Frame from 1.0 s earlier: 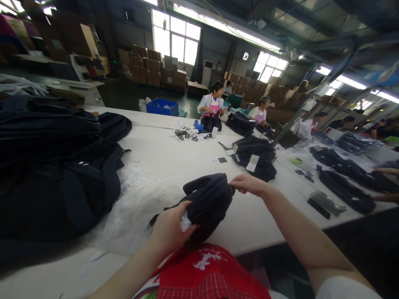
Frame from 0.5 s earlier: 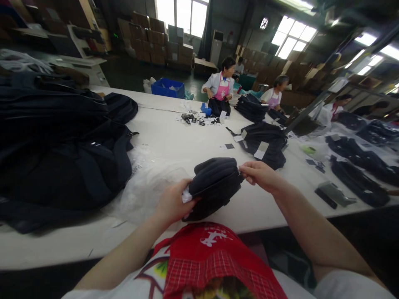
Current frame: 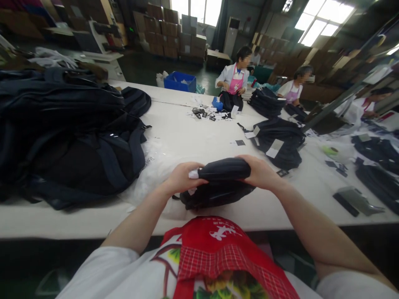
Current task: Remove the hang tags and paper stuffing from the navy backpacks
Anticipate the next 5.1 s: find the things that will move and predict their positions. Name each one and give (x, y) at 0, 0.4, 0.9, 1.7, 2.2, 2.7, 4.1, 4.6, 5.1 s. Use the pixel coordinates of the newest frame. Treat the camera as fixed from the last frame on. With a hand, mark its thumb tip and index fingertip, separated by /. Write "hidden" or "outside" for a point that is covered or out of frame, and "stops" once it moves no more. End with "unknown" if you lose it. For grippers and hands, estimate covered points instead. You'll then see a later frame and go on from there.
navy backpack: (219, 181) (231, 170) (220, 183) (219, 184) (209, 179) (222, 179) (213, 161) (210, 162) (208, 163)
crumpled white paper: (193, 176) (182, 175) (206, 184) (204, 189) (192, 181) (212, 172) (226, 173) (229, 176) (230, 177)
black and white hang tags: (239, 143) (239, 143) (239, 143) (239, 143) (239, 143) (239, 143) (239, 143) (239, 143) (237, 154)
left hand: (207, 180)/(207, 169) (195, 170)/(197, 173) (215, 180)/(216, 184) (214, 173)/(215, 181) (206, 168)/(208, 168) (220, 158)/(221, 160) (237, 175)/(231, 179) unknown
right hand: (239, 178)/(234, 159) (253, 157)/(258, 150) (229, 182)/(228, 171) (229, 181)/(226, 174) (215, 216)/(225, 196) (244, 239)/(242, 230) (248, 170)/(246, 172) (239, 144)/(239, 142) (238, 156)/(237, 157)

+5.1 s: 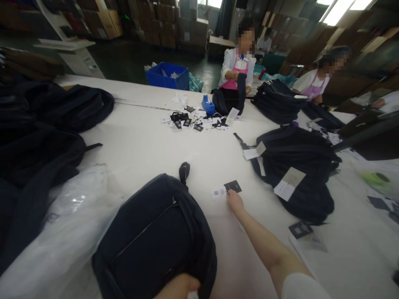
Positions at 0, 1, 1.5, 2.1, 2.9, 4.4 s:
navy backpack: (157, 241) (156, 253) stops
crumpled white paper: (193, 295) outside outside outside outside outside
black and white hang tags: (228, 189) outside outside outside outside outside
right hand: (228, 194)/(227, 194) outside outside outside outside outside

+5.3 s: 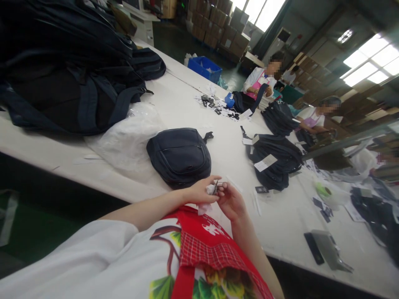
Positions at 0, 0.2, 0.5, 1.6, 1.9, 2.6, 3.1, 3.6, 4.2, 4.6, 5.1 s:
crumpled white paper: (210, 190) (202, 189) (202, 184) (211, 187) (190, 178) (181, 171) (182, 173) (172, 181) (180, 177) (184, 176) (188, 174)
black and white hang tags: (218, 188) (214, 184) (203, 201) (212, 203) (204, 186) (194, 179) (193, 184) (189, 184) stops
left hand: (216, 199)/(221, 180) (207, 195)/(221, 183) (206, 196)/(222, 198) (218, 191)/(217, 190) (206, 171)/(204, 175) (194, 166)/(193, 166) (196, 167)/(194, 171) (183, 177)/(178, 180) (193, 174)/(189, 176) unknown
right hand: (227, 182)/(226, 188) (237, 182)/(238, 192) (238, 179)/(235, 171) (218, 173)/(216, 171) (208, 160)/(208, 158) (201, 157)/(201, 152) (197, 159)/(199, 155) (187, 189)/(189, 191) (197, 178)/(195, 172) unknown

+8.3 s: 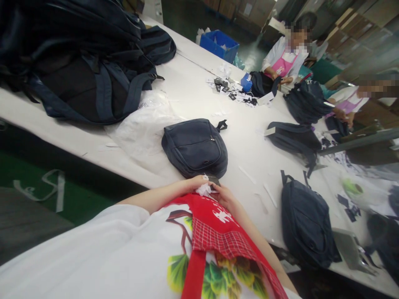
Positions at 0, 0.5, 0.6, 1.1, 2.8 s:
crumpled white paper: (204, 188) (207, 186) (206, 187) (196, 187) (205, 169)
black and white hang tags: (213, 182) (212, 185) (213, 185) (214, 192) hidden
left hand: (213, 185)/(211, 185) (211, 195)/(213, 190) (210, 197)/(213, 192) (205, 183)/(206, 181) (214, 166)/(216, 166)
right hand: (212, 185)/(212, 184) (212, 182)/(211, 183) (212, 183)/(211, 184) (216, 194)/(215, 193) (328, 204)/(329, 204)

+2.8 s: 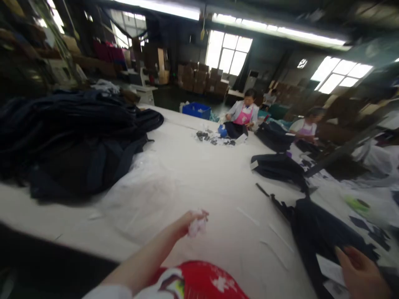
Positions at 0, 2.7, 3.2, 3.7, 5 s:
crumpled white paper: (197, 224) hidden hidden (158, 150) hidden
navy backpack: (84, 170) hidden hidden (189, 152) (233, 212)
small white paper strip: hidden hidden hidden (236, 210) (281, 217)

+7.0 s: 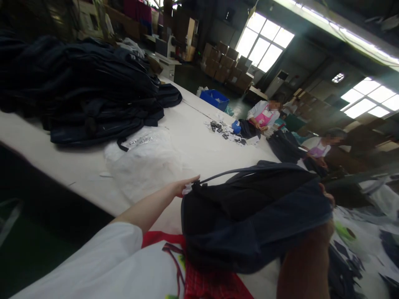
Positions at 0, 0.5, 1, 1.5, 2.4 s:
crumpled white paper: (186, 189) (196, 165) hidden hidden hidden
navy backpack: (252, 218) (228, 193) (232, 190) (229, 194) (230, 211)
small white paper strip: (287, 220) (283, 219) (259, 208) (245, 205) (238, 211)
left hand: (206, 182)/(197, 193) (206, 167)/(205, 166) (214, 199)/(214, 199) (211, 192)/(212, 189) (228, 209)/(225, 209)

